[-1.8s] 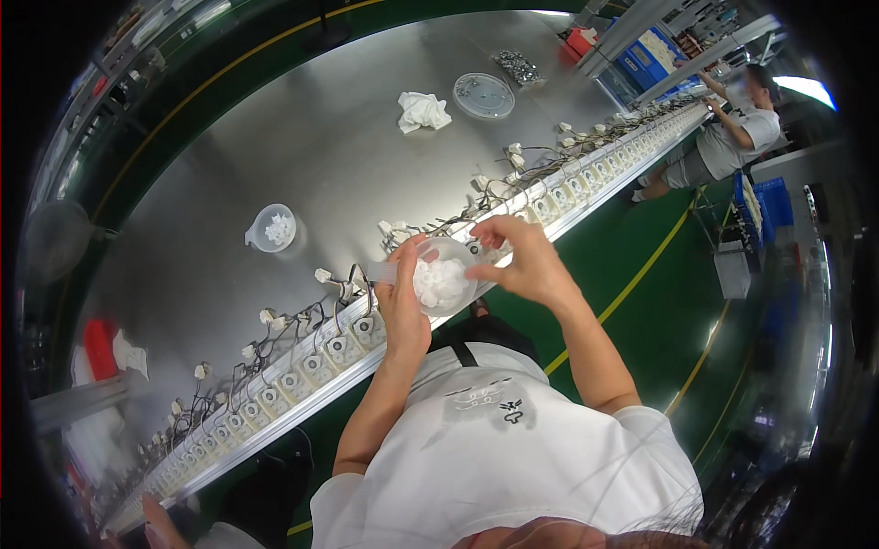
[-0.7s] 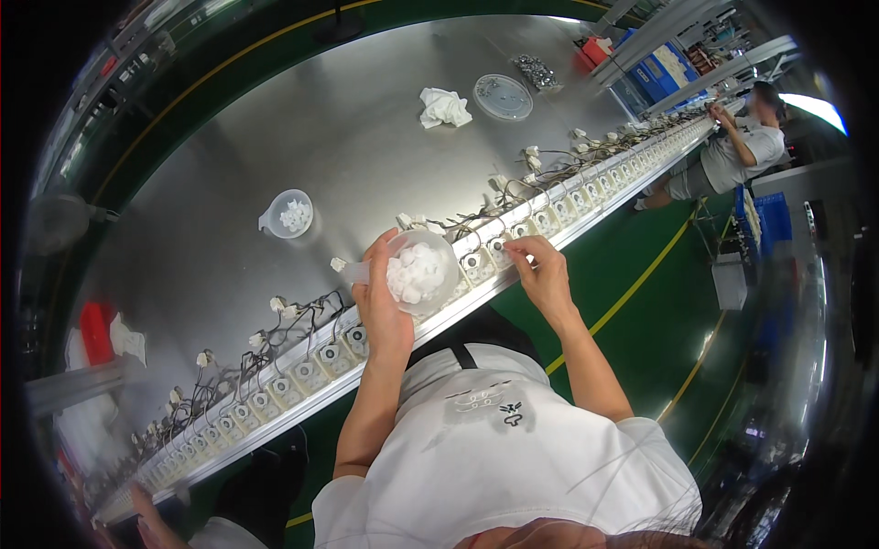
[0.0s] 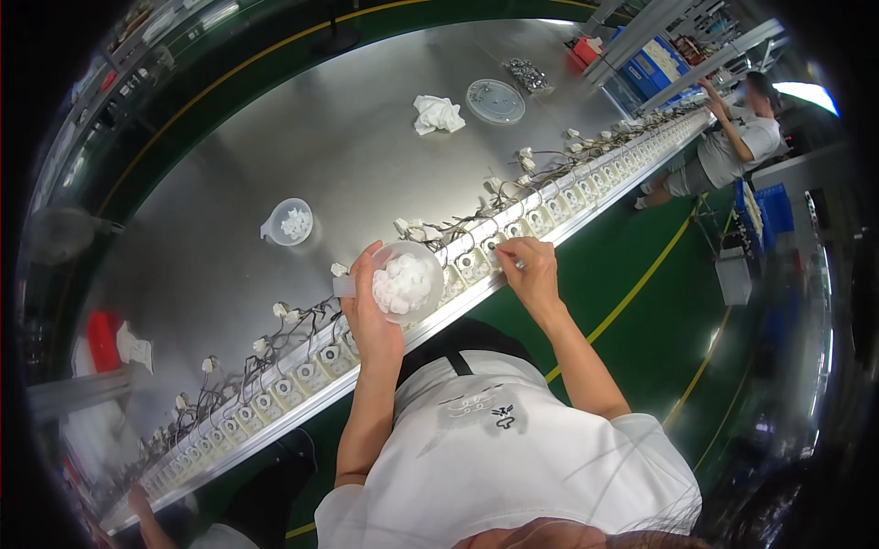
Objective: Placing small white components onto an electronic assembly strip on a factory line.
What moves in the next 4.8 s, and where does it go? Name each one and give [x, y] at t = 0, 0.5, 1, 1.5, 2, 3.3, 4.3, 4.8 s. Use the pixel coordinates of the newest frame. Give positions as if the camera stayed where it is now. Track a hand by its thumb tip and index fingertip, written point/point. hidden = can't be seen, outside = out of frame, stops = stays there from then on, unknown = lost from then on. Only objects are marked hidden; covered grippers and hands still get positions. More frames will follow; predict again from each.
clear measuring cup full of white parts: [404, 283] [398, 307] [361, 353] [398, 362] [422, 353] [408, 342] [429, 348] [432, 353]
left hand: [365, 257]/[379, 245] [351, 288]/[365, 272] [307, 352]/[316, 324] [344, 363]/[350, 334] [377, 341]/[385, 321] [359, 329]/[373, 308] [390, 334]/[399, 315] [393, 338]/[404, 319]
right hand: [502, 255]/[504, 250] [497, 247]/[497, 249] [488, 243]/[491, 247] [494, 261]/[493, 254] [425, 333]/[419, 305] [477, 262]/[478, 255] [459, 286]/[459, 275] [436, 321]/[436, 306]

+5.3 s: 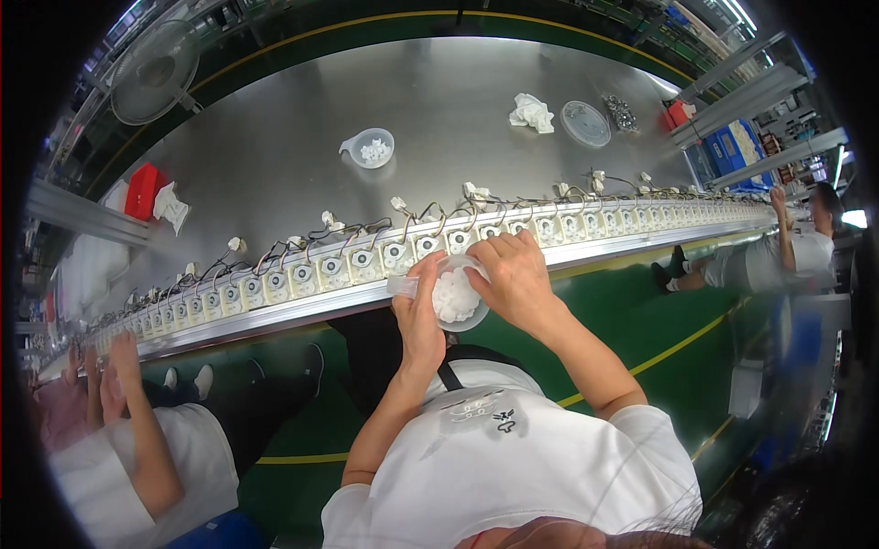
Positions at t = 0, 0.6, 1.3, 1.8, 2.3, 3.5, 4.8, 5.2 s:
clear measuring cup full of white parts: [457, 292] [422, 288] [410, 293] [344, 308] [325, 321] [373, 292] [384, 276] [375, 275]
left hand: [429, 263]/[442, 254] [386, 260]/[400, 248] [373, 268]/[387, 255] [308, 285]/[326, 269] [293, 294]/[310, 282] [351, 256]/[371, 250] [355, 246]/[374, 238] [344, 245]/[362, 234]
right hand: [475, 271]/[476, 258] [507, 241]/[503, 231] [504, 239]/[506, 238] [509, 248]/[507, 236] [518, 235]/[520, 236] [523, 238]/[524, 234] [478, 252]/[482, 243] [477, 248]/[480, 246]

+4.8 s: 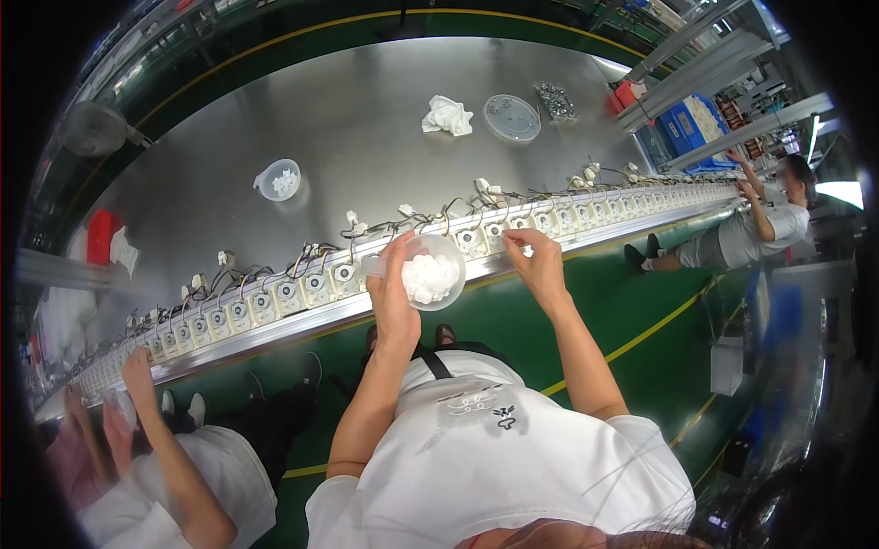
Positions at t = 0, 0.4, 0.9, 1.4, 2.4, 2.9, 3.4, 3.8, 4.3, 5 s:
clear measuring cup full of white parts: [430, 272] [420, 272] [421, 275] [430, 281] [431, 288] [385, 283] [359, 279] [396, 284] [434, 288] [431, 292]
left hand: [399, 243]/[413, 235] [387, 243]/[399, 232] [389, 247]/[401, 235] [399, 252]/[413, 245] [401, 261]/[412, 251] [344, 260]/[358, 247] [313, 260]/[329, 245] [357, 258]/[375, 247] [407, 256]/[419, 248] [407, 258]/[420, 251]
right hand: [509, 243]/[511, 234] [504, 240]/[506, 237] [503, 247]/[502, 244] [502, 236]/[501, 236] [469, 253]/[467, 245] [479, 241]/[481, 237] [478, 252]/[477, 246] [475, 241]/[475, 241] [463, 265]/[468, 251] [445, 279]/[454, 263]

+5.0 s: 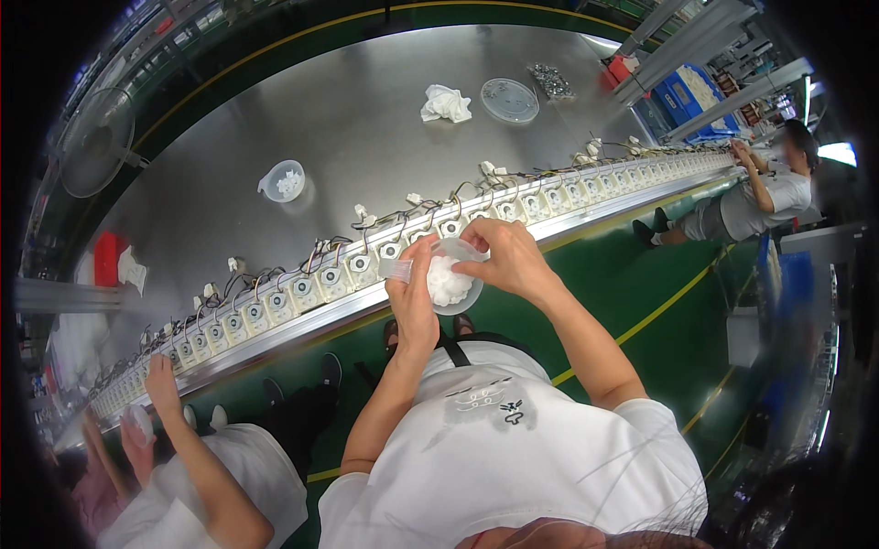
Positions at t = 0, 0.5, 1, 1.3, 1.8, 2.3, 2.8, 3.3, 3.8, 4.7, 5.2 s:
clear measuring cup full of white parts: [449, 277] [431, 269] [357, 259] [358, 259] [346, 255] [347, 245] [339, 186] [375, 129] [372, 129] stops
crumpled white tissue: [445, 104] [445, 104] [445, 104] [445, 104] [445, 104] [445, 104] [445, 104] [445, 104] [445, 104] [446, 109] [552, 159]
left hand: [423, 245]/[435, 237] [401, 241]/[413, 232] [309, 242]/[325, 227] [309, 241]/[326, 227] [295, 242]/[312, 225] [286, 234]/[301, 217] [287, 176]/[296, 170] [351, 112]/[347, 125] [338, 117]/[335, 139] [449, 133]/[448, 117] [532, 145]/[534, 153]
right hand: [462, 263]/[469, 246] [474, 237]/[476, 227] [465, 234]/[466, 229] [462, 239]/[465, 234] [457, 233]/[457, 232] [444, 232]/[445, 235] [521, 205]/[499, 190] [428, 225]/[426, 204] [440, 130]/[453, 110] [550, 121]/[550, 94] [518, 193]/[511, 160]

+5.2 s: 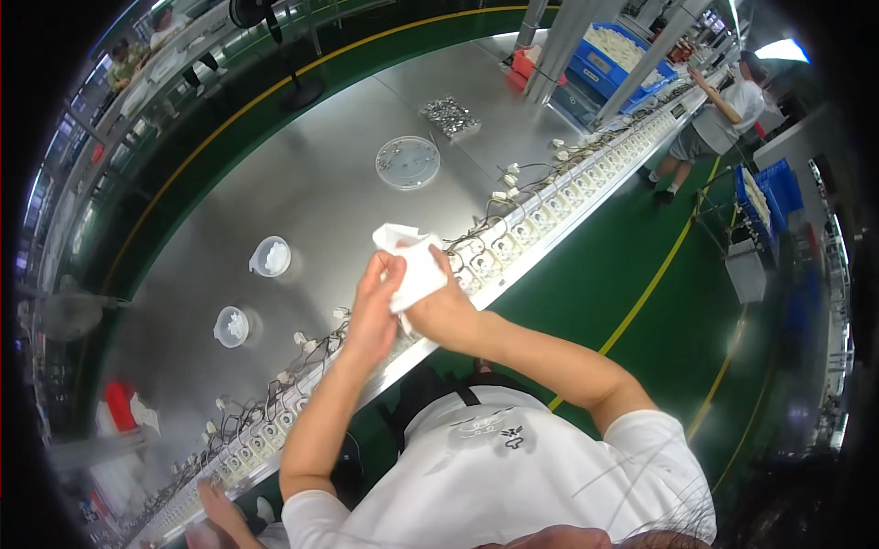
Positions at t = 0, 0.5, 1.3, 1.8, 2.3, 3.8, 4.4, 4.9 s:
crumpled white tissue: [413, 266] [479, 312] [436, 240] [320, 193] [327, 199] stops
round clear lid with small metal parts: [408, 162] [408, 162] [408, 162] [408, 162] [404, 167] [513, 75] [519, 66] [520, 67]
metal tweezers: hidden hidden hidden [433, 152] [435, 151] [650, 164] [653, 176] hidden
left hand: [391, 257]/[405, 253] [425, 283]/[444, 263] [392, 223]/[406, 227] [342, 207]/[319, 200] [382, 194]/[372, 199] [499, 93]/[486, 94] [514, 83]/[501, 83] [514, 82]/[501, 82]
right hand: [405, 301]/[384, 272] [476, 349]/[462, 331] [443, 266]/[430, 257] [444, 158]/[447, 159] [435, 155]/[441, 155] [648, 174]/[651, 175] [653, 181]/[655, 185] unknown

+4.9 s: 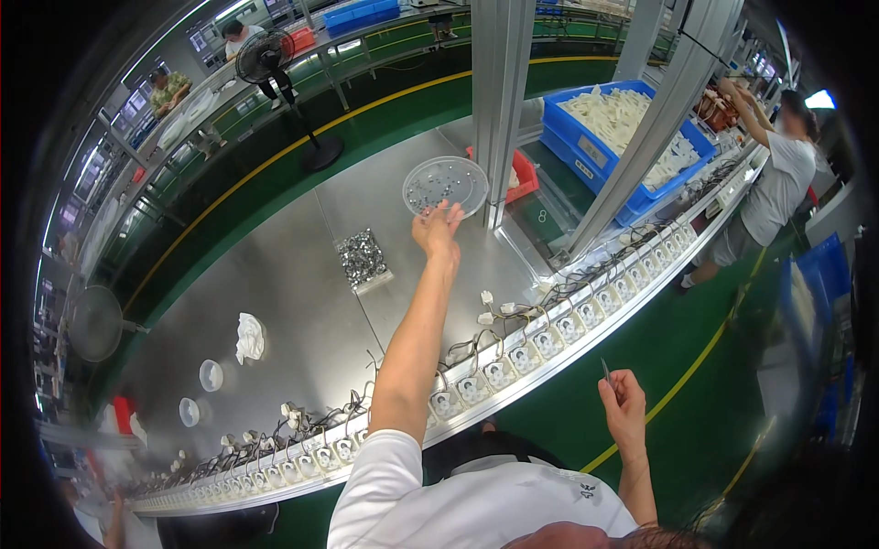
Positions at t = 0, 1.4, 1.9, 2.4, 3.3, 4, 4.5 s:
round clear lid with small metal parts: [445, 189] [510, 324] [495, 393] [465, 421] [501, 413] [510, 403] [516, 396]
metal tweezers: hidden [571, 333] [566, 373] [535, 394] [531, 388] [579, 330] [574, 328]
left hand: [443, 209]/[433, 207] [471, 353]/[466, 333] [434, 401]/[451, 382] [420, 430]/[432, 407] [453, 436]/[459, 413] unknown

